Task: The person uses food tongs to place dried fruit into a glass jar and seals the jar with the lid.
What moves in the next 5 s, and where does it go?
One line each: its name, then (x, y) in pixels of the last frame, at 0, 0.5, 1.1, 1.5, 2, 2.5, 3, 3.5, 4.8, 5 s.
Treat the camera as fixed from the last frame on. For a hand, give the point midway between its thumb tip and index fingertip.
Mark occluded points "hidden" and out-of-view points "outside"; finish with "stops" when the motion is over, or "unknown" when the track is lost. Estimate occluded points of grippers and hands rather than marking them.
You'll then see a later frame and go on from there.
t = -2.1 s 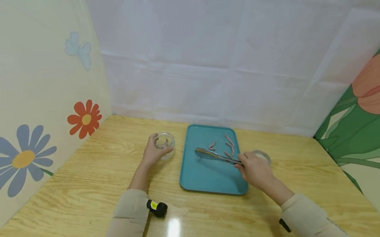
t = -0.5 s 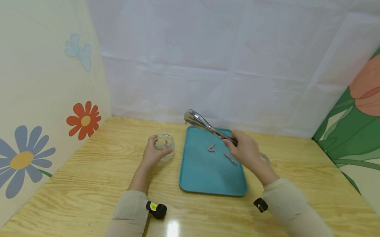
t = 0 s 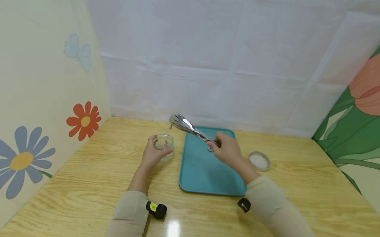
metal food tongs: (195, 132) (188, 139) (184, 143) (185, 142) (190, 136) (206, 132) (218, 132) (227, 141) (230, 154) (230, 155)
pink dried fruit strip: (171, 125) (165, 134) (166, 143) hidden hidden hidden hidden hidden hidden hidden
right hand: (205, 145) (196, 150) (192, 154) (193, 153) (199, 149) (214, 144) (226, 144) (237, 152) (240, 163) (240, 164)

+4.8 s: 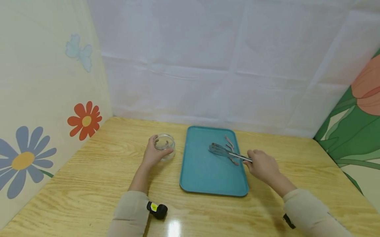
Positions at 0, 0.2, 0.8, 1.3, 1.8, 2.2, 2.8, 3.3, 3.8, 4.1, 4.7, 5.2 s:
metal food tongs: (231, 154) (231, 155) (230, 151) (226, 139) (216, 132) (203, 129) (189, 133) (187, 140) (187, 143) (189, 142) (191, 139) (202, 129)
curled pink dried fruit strip: (212, 149) (212, 149) (211, 143) (206, 132) hidden hidden hidden hidden hidden hidden hidden hidden
right hand: (241, 163) (240, 164) (239, 161) (234, 153) (225, 146) (213, 143) (199, 147) (195, 152) (196, 154) (197, 154) (198, 148) (209, 139)

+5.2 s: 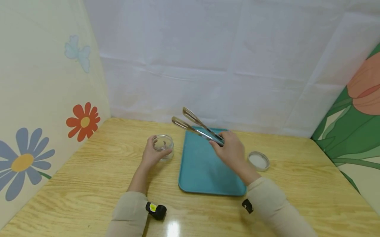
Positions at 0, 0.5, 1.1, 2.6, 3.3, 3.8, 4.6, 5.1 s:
metal food tongs: (201, 129) (222, 125) (241, 132) (238, 145) (239, 143) (236, 136) (220, 126) (204, 124)
pink dried fruit strip: (227, 140) (227, 140) (227, 140) (227, 140) (228, 138) (224, 129) (208, 122) (192, 121)
right hand: (207, 139) (226, 136) (246, 142) (245, 155) (246, 154) (242, 148) (225, 139) (209, 138)

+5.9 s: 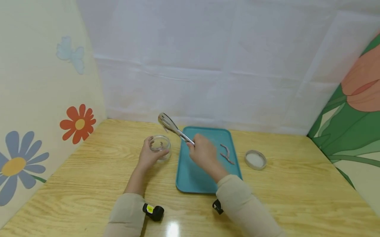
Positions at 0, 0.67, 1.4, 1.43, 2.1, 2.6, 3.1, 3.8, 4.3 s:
metal food tongs: (178, 132) (175, 140) (175, 141) (175, 141) (177, 139) (184, 135) (202, 134) (229, 145) (239, 157)
pink dried fruit strip: (166, 129) (162, 140) hidden hidden hidden hidden hidden hidden hidden
right hand: (184, 145) (181, 152) (181, 154) (181, 154) (182, 151) (191, 148) (209, 146) (237, 158) (248, 170)

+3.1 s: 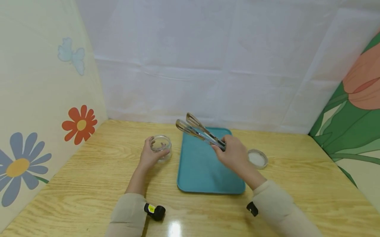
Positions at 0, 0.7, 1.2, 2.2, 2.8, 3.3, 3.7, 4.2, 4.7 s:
metal food tongs: (203, 134) (230, 144) (240, 156) (246, 165) (246, 166) (244, 162) (241, 151) (231, 139) (215, 131)
pink dried fruit strip: (228, 158) (228, 158) (228, 158) (228, 158) (226, 156) (224, 151) (220, 138) (210, 126) (193, 116)
right hand: (210, 146) (238, 157) (249, 169) (255, 177) (257, 177) (255, 176) (249, 165) (240, 154) (223, 146)

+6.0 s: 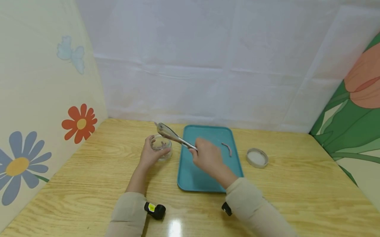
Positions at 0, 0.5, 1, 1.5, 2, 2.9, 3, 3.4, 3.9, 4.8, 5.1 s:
metal food tongs: (179, 140) (178, 142) (178, 142) (179, 140) (189, 135) (230, 133) (234, 134) (244, 140) (243, 149) (240, 154) (239, 155)
pink dried fruit strip: (159, 126) (159, 141) hidden hidden hidden hidden hidden hidden hidden hidden hidden
right hand: (186, 151) (185, 153) (186, 154) (187, 152) (197, 147) (236, 147) (241, 149) (250, 153) (251, 162) (248, 166) (247, 167)

